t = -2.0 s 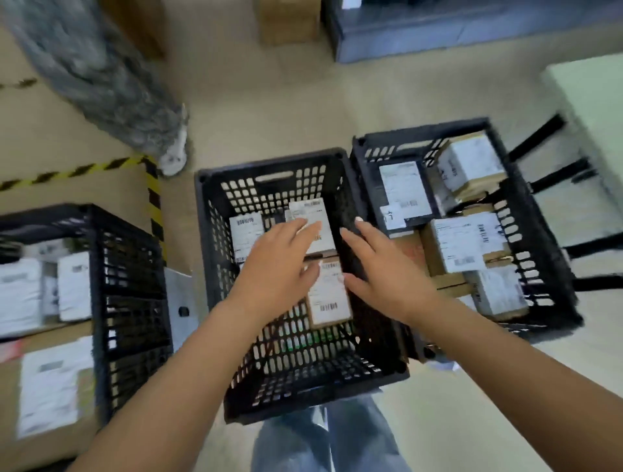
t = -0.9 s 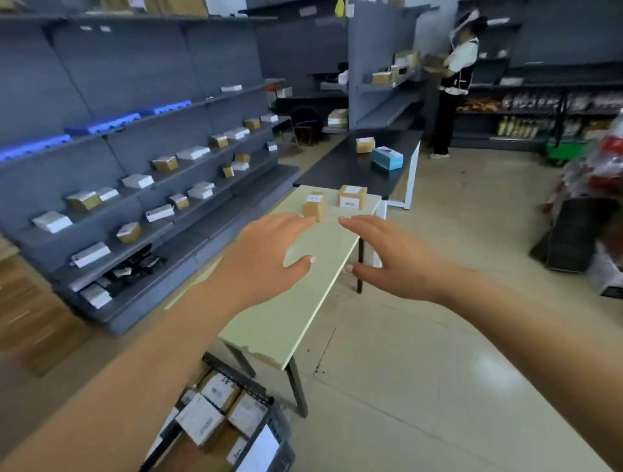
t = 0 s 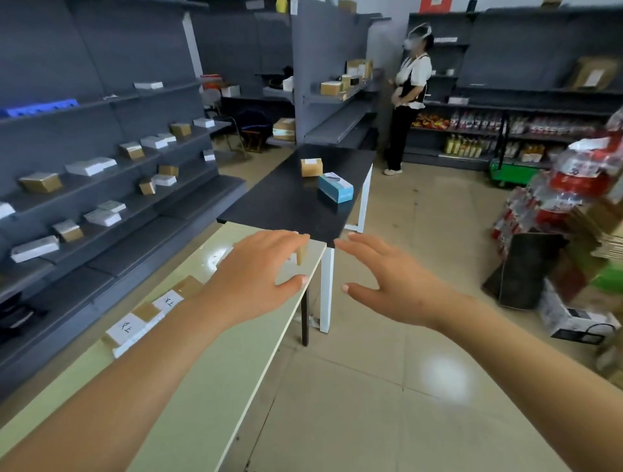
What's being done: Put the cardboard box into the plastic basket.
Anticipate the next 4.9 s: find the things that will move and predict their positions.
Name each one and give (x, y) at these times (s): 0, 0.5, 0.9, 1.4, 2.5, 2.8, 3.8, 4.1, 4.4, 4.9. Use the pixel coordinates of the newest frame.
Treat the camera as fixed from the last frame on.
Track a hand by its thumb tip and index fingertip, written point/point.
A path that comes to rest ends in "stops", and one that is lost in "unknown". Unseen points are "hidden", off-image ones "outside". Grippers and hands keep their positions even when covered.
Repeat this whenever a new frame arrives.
small cardboard box with white labels: (300, 253) (300, 253) (300, 253) (300, 253) (278, 245) (277, 243) (245, 208) (226, 184) (210, 177) (203, 173)
left hand: (305, 273)/(309, 234) (322, 218)/(315, 200) (295, 210)/(288, 194) (262, 214)/(252, 208) (257, 258)/(227, 259) (259, 261)/(227, 259) (252, 231)/(220, 226) (246, 207)/(206, 193) (233, 199)/(188, 174) (221, 197)/(177, 164)
right hand: (341, 284)/(332, 235) (350, 219)/(337, 194) (322, 206)/(310, 190) (290, 208)/(277, 197) (285, 244)/(269, 231) (285, 245)/(268, 230) (258, 211)/(237, 191) (240, 188)/(219, 166) (224, 181)/(204, 161) (213, 186)/(187, 138)

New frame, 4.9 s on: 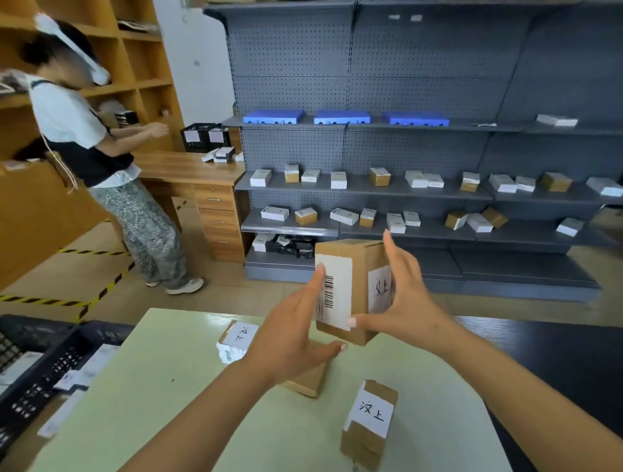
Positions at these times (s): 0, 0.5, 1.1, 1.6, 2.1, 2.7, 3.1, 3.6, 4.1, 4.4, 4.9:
small cardboard box with white labels: (352, 290) (329, 316) (333, 348) (347, 355) (359, 379) outside outside outside outside outside outside
left hand: (349, 341)/(318, 259) (316, 366)/(307, 280) (298, 385)/(293, 308) (323, 398)/(321, 317) (348, 429)/(328, 339) outside outside outside outside outside outside
right hand: (348, 319)/(389, 228) (333, 315)/(362, 254) (344, 383)/(348, 305) (374, 403)/(372, 321) (406, 419)/(394, 333) outside/(159, 433) outside outside outside outside outside

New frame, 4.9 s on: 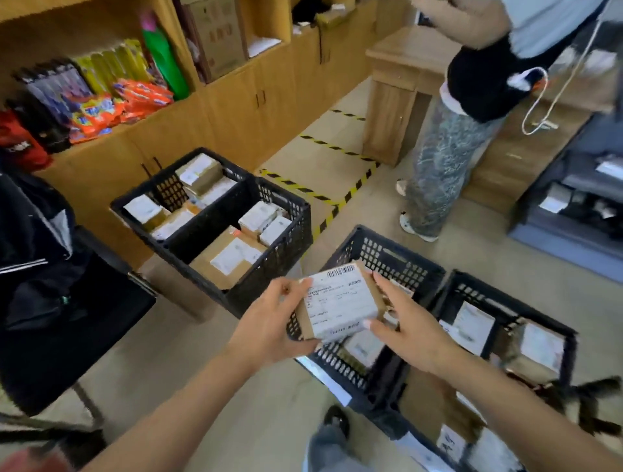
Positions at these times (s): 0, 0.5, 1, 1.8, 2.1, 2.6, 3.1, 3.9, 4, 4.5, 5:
small cardboard box with white labels: (339, 301) (354, 257) (357, 255) (358, 271) (358, 274) (358, 274) (358, 274) hidden hidden hidden hidden
left hand: (320, 343)/(308, 279) (338, 268)/(334, 225) (346, 259)/(349, 231) (354, 286)/(355, 269) (353, 284)/(354, 262) (374, 240)/(388, 224) (505, 222)/(553, 197) unknown
right hand: (366, 318)/(369, 273) (369, 255)/(379, 225) (361, 251)/(381, 234) (355, 290)/(363, 269) (363, 283)/(371, 265) (385, 235)/(395, 218) (557, 255)/(622, 213) unknown

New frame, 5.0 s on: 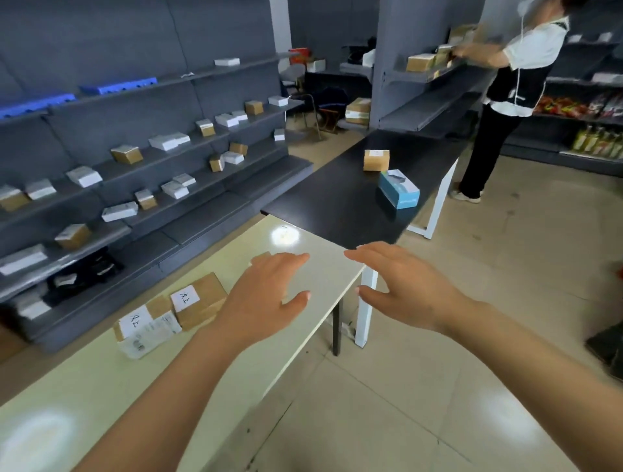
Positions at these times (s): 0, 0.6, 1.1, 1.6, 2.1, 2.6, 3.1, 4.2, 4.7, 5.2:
narrow cardboard box with white labels: (269, 279) (269, 279) (269, 279) (272, 271) (288, 264) (272, 242) (217, 151) (177, 147) (81, 352) hidden
left hand: (310, 287)/(307, 253) (276, 248)/(272, 227) (257, 259)/(248, 247) (272, 263)/(252, 272) (301, 266)/(280, 251) (286, 247)/(263, 231) (232, 174)/(212, 143) (207, 173)/(172, 140) (175, 380)/(74, 361) unknown
right hand: (353, 286)/(342, 246) (310, 234)/(299, 216) (281, 245)/(268, 236) (285, 263)/(266, 257) (307, 256)/(286, 243) (291, 243)/(275, 226) (243, 166)/(226, 140) (218, 160)/(187, 126) (183, 332)/(95, 306) unknown

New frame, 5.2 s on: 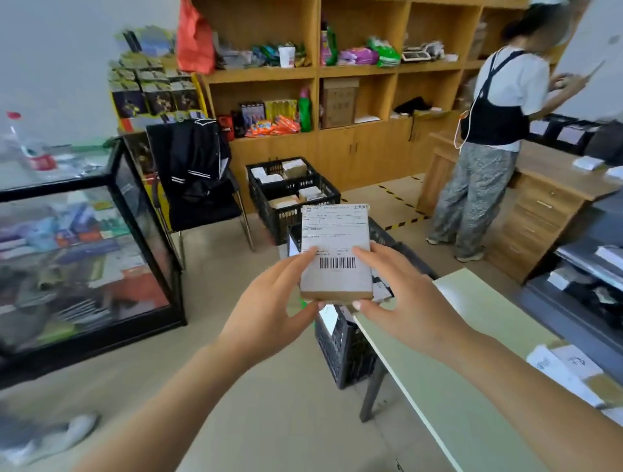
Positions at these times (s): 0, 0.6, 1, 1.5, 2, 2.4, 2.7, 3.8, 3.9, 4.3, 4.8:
narrow cardboard box with white labels: (336, 251) (291, 230) (284, 217) (314, 206) (333, 204) (337, 230) (331, 255) (333, 259) (331, 259) (331, 259) hidden
left hand: (320, 305)/(315, 251) (280, 228)/(273, 197) (256, 203)/(258, 179) (284, 179)/(289, 162) (312, 169)/(321, 156) (321, 184)/(330, 181) (324, 214)/(334, 211) (330, 224)/(338, 219) (331, 217)/(340, 212) (336, 174)/(348, 172) (339, 164)/(353, 161)
right hand: (356, 300)/(354, 244) (303, 223)/(296, 194) (275, 201)/(273, 181) (295, 180)/(298, 166) (317, 169)/(324, 163) (322, 188)/(334, 184) (324, 217)/(334, 214) (330, 229)/(340, 227) (331, 222)/(341, 220) (336, 179)/(349, 175) (330, 175)/(349, 168)

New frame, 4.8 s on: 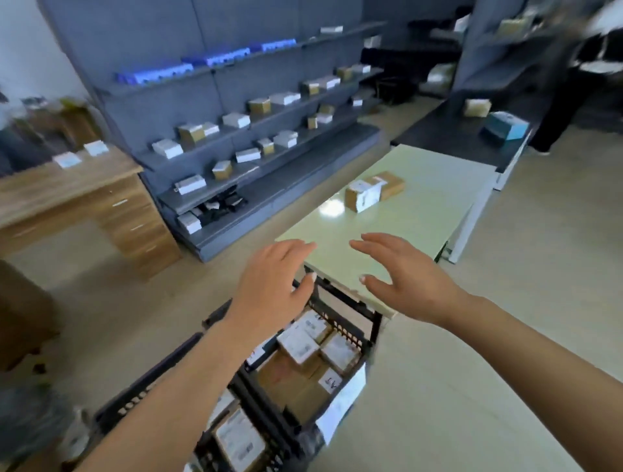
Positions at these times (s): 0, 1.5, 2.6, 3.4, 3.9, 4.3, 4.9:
flat square cardboard box: (387, 185) (387, 185) (387, 185) (393, 181) (390, 174) (400, 143) (405, 87)
left hand: (314, 270)/(316, 241) (475, 139)/(466, 134) (403, 179)/(387, 174) (409, 183)/(390, 178) (409, 182)/(387, 175) (408, 141)/(397, 145) (426, 87)/(410, 77)
right hand: (365, 274)/(352, 236) (508, 136)/(496, 124) (422, 169)/(407, 167) (423, 168)/(405, 166) (422, 164)/(403, 157) (419, 128)/(406, 115) (428, 91)/(425, 63)

